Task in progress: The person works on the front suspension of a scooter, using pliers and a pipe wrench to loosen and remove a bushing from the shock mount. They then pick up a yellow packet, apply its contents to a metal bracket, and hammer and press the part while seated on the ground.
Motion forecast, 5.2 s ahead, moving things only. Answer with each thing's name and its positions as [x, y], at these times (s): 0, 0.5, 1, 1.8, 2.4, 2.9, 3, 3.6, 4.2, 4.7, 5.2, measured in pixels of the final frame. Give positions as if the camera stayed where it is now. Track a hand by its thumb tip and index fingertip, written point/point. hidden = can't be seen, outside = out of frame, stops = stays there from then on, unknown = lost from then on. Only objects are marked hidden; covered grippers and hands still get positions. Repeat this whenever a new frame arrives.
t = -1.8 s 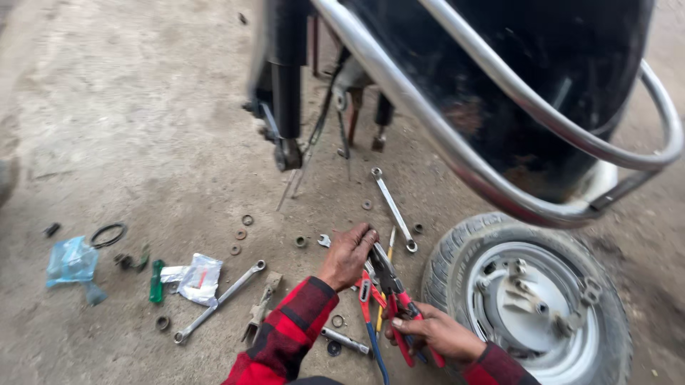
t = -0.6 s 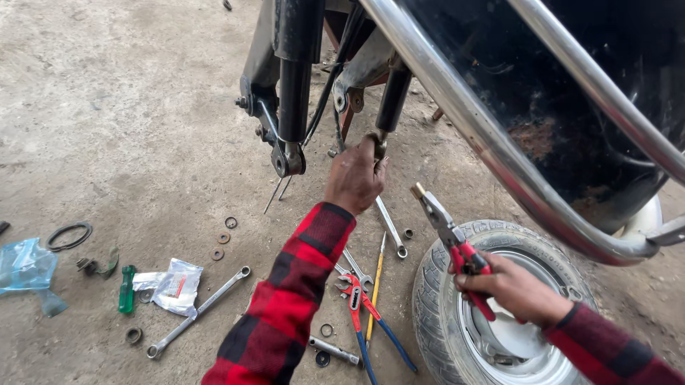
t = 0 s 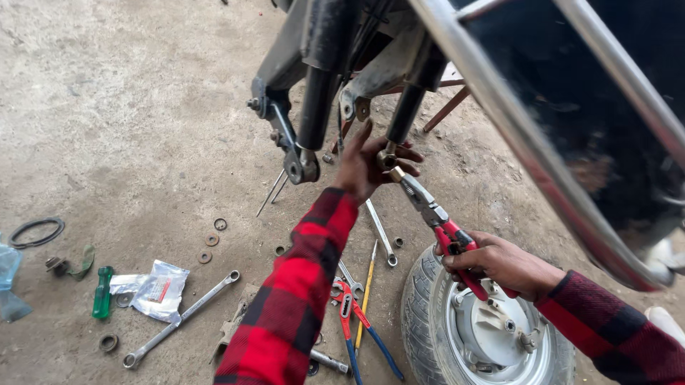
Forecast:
red-handled combination pliers: [444, 227] [454, 221] [461, 206] [458, 210] [444, 219] [438, 227] [441, 227] [441, 223] [440, 219] [437, 212] [428, 227]
black shock absorber with free eyelet: [408, 109] [417, 117] [418, 118] [417, 121] [411, 125] [410, 124] [410, 125] [409, 124] [408, 126] stops
left hand: [364, 121]/[408, 144] [367, 115]/[408, 161] [362, 117]/[411, 158] [364, 121]/[418, 155] [367, 123]/[411, 164] [371, 124]/[415, 159] [372, 125]/[413, 148] [374, 125]/[411, 150] [377, 129]/[413, 147] [376, 129]/[403, 155] [372, 124]/[403, 149]
right hand: [449, 260]/[445, 259] [452, 247]/[455, 240] [473, 226]/[479, 215] [480, 238]/[483, 213] [457, 248]/[465, 229] [444, 264]/[452, 246] [448, 260]/[458, 244] [447, 251]/[459, 234] [454, 249]/[463, 235] [457, 241]/[476, 225] [425, 264]/[439, 252]

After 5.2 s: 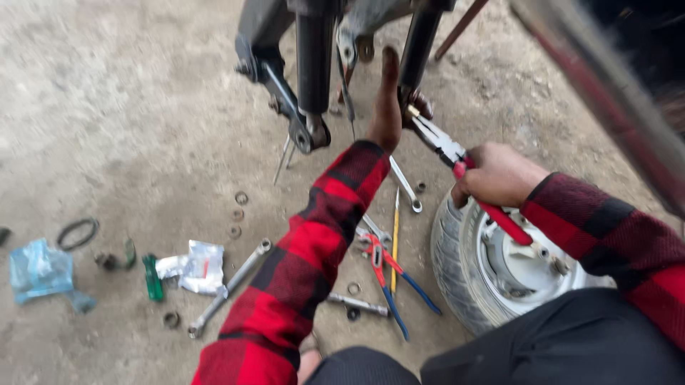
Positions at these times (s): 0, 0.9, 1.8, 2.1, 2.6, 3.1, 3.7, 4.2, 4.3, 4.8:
red-handled combination pliers: [458, 163] [464, 143] [456, 171] [472, 218] [402, 261] stops
small brass bushing: [413, 111] [412, 108] [413, 117] [392, 168] hidden hidden hidden hidden hidden hidden
black shock absorber with free eyelet: [417, 51] [415, 48] [425, 48] [421, 46] [411, 40] stops
left hand: [383, 57]/[421, 79] [366, 39]/[419, 75] [386, 45]/[416, 96] [386, 112]/[406, 133] [398, 100]/[401, 100] [407, 106]/[393, 104] [391, 96]/[409, 97] [409, 110]/[386, 102] [403, 110]/[387, 101] [407, 93]/[389, 96]
right hand: [459, 202]/[472, 187] [476, 173]/[488, 154] [465, 197]/[460, 159] [473, 244]/[467, 208] [414, 275]/[413, 257] [410, 280]/[411, 259] stops

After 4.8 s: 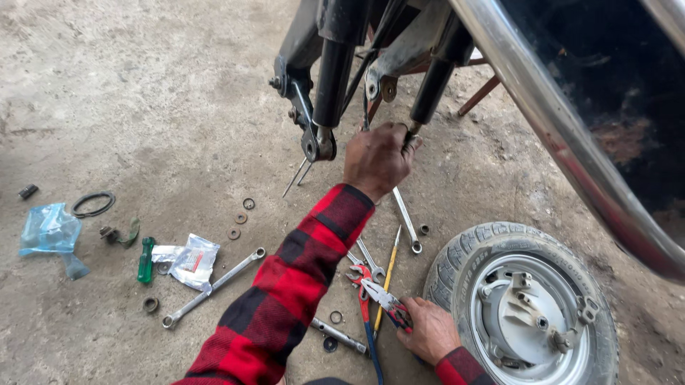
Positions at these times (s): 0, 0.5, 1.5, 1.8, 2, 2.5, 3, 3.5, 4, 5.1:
red-handled combination pliers: [393, 307] [391, 317] [356, 344] [353, 345] [355, 347] [359, 343] [365, 331] [490, 236] [496, 195] [498, 176]
small brass bushing: hidden hidden [318, 307] [321, 307] [326, 307] [330, 294] [382, 244] [440, 189] [439, 158] [436, 152]
left hand: [420, 139]/[404, 140] [325, 274]/[329, 269] [315, 285]/[319, 302] [319, 287]/[321, 297] [322, 284]/[324, 296] [326, 282]/[330, 289] [339, 274]/[340, 281] [412, 167]/[396, 144] [428, 163]/[423, 148] [442, 160]/[429, 146]
right hand: [402, 331]/[403, 305] [400, 358]/[381, 325] [374, 375]/[358, 362] [367, 376]/[347, 368] [366, 374]/[350, 368] [365, 371]/[352, 359] [370, 366]/[357, 355] [505, 290]/[491, 250] [516, 237]/[513, 200] [544, 212]/[543, 185]

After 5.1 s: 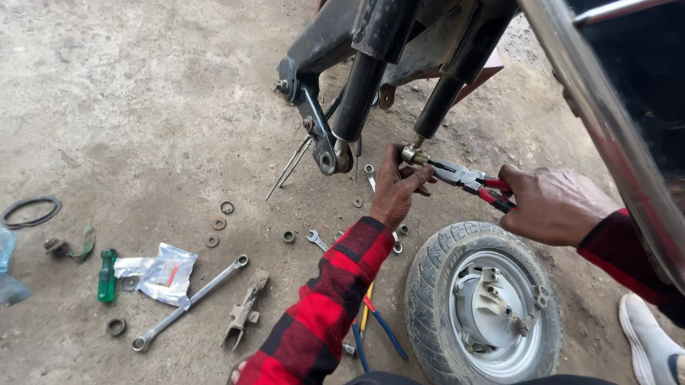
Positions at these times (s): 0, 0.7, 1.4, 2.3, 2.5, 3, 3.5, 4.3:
red-handled combination pliers: [476, 183] [466, 183] [460, 185] [453, 192] [452, 192] [447, 194] stops
small brass bushing: [421, 158] [417, 156] [412, 156] [410, 157] [408, 157] [404, 162] stops
black shock absorber with free eyelet: [438, 106] [433, 105] [427, 105] stops
left hand: [429, 167]/[416, 153] [428, 159]/[411, 153] [441, 154]/[407, 155] [390, 105]/[407, 110] [407, 78]/[424, 132] [396, 88]/[416, 139] [395, 91]/[418, 140] [403, 90]/[422, 139]
right hand: [518, 218]/[514, 193] [498, 217]/[506, 192] [482, 217]/[494, 194] [462, 221]/[474, 202] [466, 219]/[473, 204] [462, 219]/[468, 205] [454, 219]/[456, 207] [457, 211]/[461, 207]

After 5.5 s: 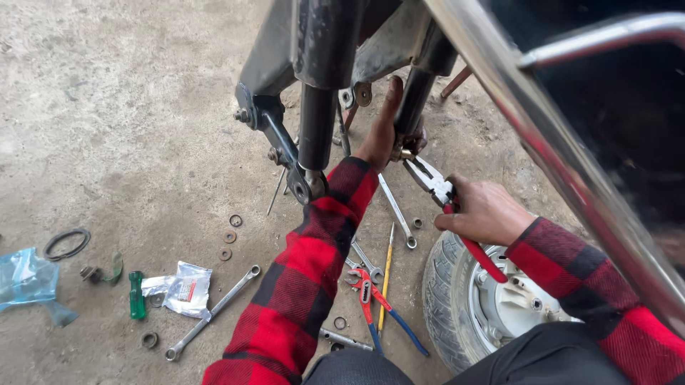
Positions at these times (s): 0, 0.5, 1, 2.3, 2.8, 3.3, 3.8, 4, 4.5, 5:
red-handled combination pliers: [446, 199] [440, 217] [380, 311] [368, 324] [379, 266] [378, 257] stops
red and blue pipe wrench pliers: [374, 303] [374, 303] [374, 303] [374, 303] [374, 303] [371, 298] [352, 330] [352, 329] [363, 329] [362, 327]
small brass bushing: [406, 154] [412, 158] [349, 272] [329, 307] [326, 307] [323, 306] [304, 297] [305, 299] [319, 289] [326, 290]
black shock absorber with free eyelet: [413, 102] [418, 108] [414, 115] stops
left hand: [389, 81]/[418, 122] [372, 96]/[410, 134] [355, 257]/[357, 251] [325, 287]/[323, 297] [295, 284]/[293, 299] [317, 294]/[324, 295] [295, 280]/[309, 293] [301, 281]/[308, 290] [308, 281]/[322, 287] [321, 284]/[330, 289]
right hand: [442, 223]/[456, 205] [423, 234]/[434, 219] [370, 326]/[373, 300] [382, 327]/[373, 310] [386, 265]/[387, 248] [392, 325]/[393, 303] [363, 355]/[359, 336] [356, 360]/[346, 342] [375, 359]/[365, 348] [375, 358]/[375, 352]

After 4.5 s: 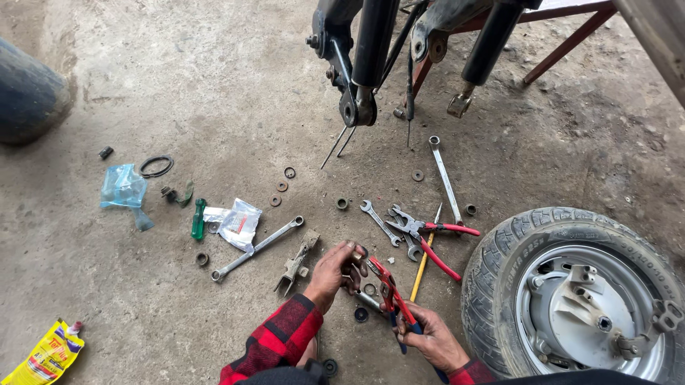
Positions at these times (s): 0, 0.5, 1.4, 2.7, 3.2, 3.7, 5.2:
red and blue pipe wrench pliers: [395, 303] [395, 300] [403, 306] [504, 179] [503, 172] [520, 164] [517, 164]
small brass bushing: [359, 255] [365, 258] [375, 265] [475, 118] [471, 114] [486, 114] [477, 122]
black shock absorber with free eyelet: [489, 47] [489, 47] [489, 47] [483, 71] [494, 48] stops
left hand: [349, 244]/[361, 254] [361, 250]/[369, 257] [416, 269]/[410, 282] [457, 113]/[447, 100] [452, 124]/[457, 111] [449, 109]/[467, 113] [483, 130]/[474, 115]
right hand: [403, 339]/[394, 325] [403, 337]/[404, 332] [395, 341]/[384, 318] [471, 258]/[457, 236] [478, 255]/[464, 238] [513, 248]/[496, 241] [537, 239]/[521, 255]

